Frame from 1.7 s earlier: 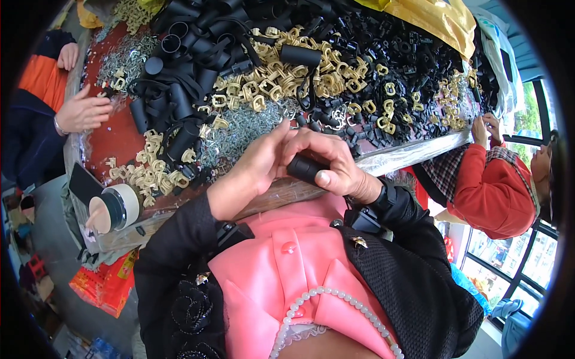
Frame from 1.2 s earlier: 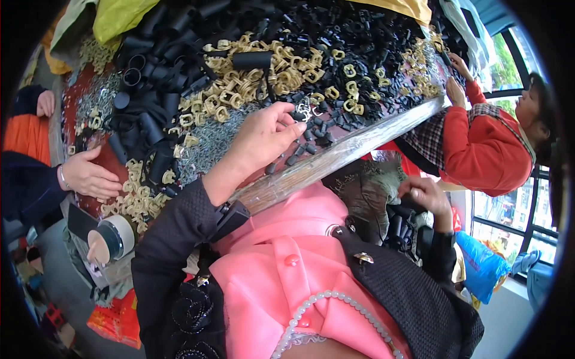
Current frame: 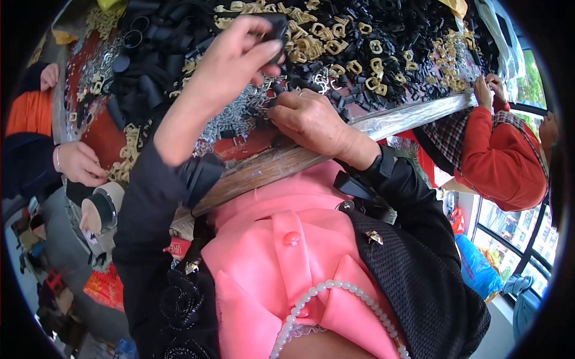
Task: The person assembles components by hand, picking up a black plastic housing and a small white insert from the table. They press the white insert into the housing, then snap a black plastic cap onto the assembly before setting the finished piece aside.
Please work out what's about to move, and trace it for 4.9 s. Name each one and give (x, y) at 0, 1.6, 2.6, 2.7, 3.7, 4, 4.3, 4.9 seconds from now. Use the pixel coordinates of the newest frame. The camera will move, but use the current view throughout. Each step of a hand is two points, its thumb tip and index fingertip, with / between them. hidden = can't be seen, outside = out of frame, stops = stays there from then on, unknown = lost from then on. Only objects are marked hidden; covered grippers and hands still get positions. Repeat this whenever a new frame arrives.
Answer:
black plastic housing: hidden (222, 121) (257, 116) (260, 115) (281, 113) (278, 107) (275, 106) (273, 93)
metal wire spring clip: hidden hidden hidden hidden hidden hidden (318, 79) (284, 86)
small black plastic piece: hidden (250, 112) (270, 110) (271, 110) hidden hidden hidden hidden
left hand: (278, 48)/(273, 34) (243, 118)/(239, 116) (263, 110)/(272, 109) (262, 109)/(274, 108) (274, 120)/(287, 116) (267, 111)/(280, 109) (262, 110)/(274, 108) (259, 100)/(274, 94)
right hand: (282, 121)/(278, 116) (266, 115)/(263, 103) (282, 122)/(282, 115) (283, 123)/(282, 115) (290, 127)/(291, 121) (326, 94)/(322, 82) (325, 83)/(324, 71) (288, 88)/(284, 82)

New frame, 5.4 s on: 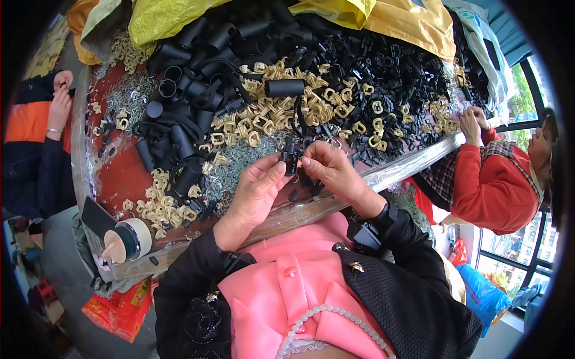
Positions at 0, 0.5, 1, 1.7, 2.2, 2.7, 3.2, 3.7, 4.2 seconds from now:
black plastic housing: (290, 157) (291, 160) (288, 161) (291, 167) (294, 168) (291, 172) (243, 165) (260, 163) (279, 176)
cream plastic insert: hidden hidden hidden hidden hidden hidden hidden (283, 156) (280, 180)
left hand: (280, 164)/(289, 155) (280, 167)/(289, 160) (278, 170)/(289, 162) (276, 173)/(292, 168) (282, 175)/(293, 170) (282, 179)/(289, 174) (237, 176)/(243, 167) (255, 174)/(260, 164) (267, 183)/(277, 176)
right hand: (304, 160)/(304, 160) (312, 158)/(314, 163) (312, 166)/(318, 160) (306, 172)/(309, 174) (304, 176)/(309, 174) (300, 180)/(304, 177) (261, 145)/(260, 137) (285, 149)/(283, 152) (284, 176)/(286, 173)

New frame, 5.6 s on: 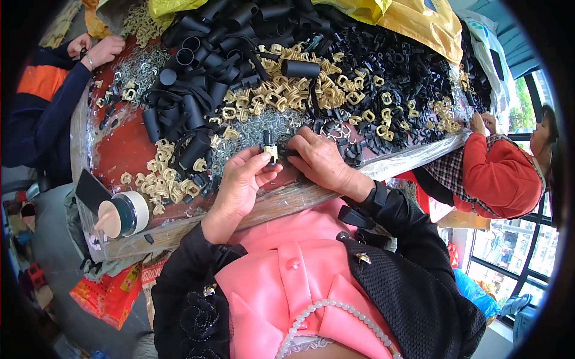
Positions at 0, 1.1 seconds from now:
black plastic housing: (269, 149) (295, 161)
cream plastic insert: (270, 154) (297, 166)
black plastic cap: (289, 152) (301, 156)
left hand: (264, 154)/(269, 151) (288, 160)/(295, 159)
right hand: (293, 158)/(294, 147) (305, 161)/(303, 149)

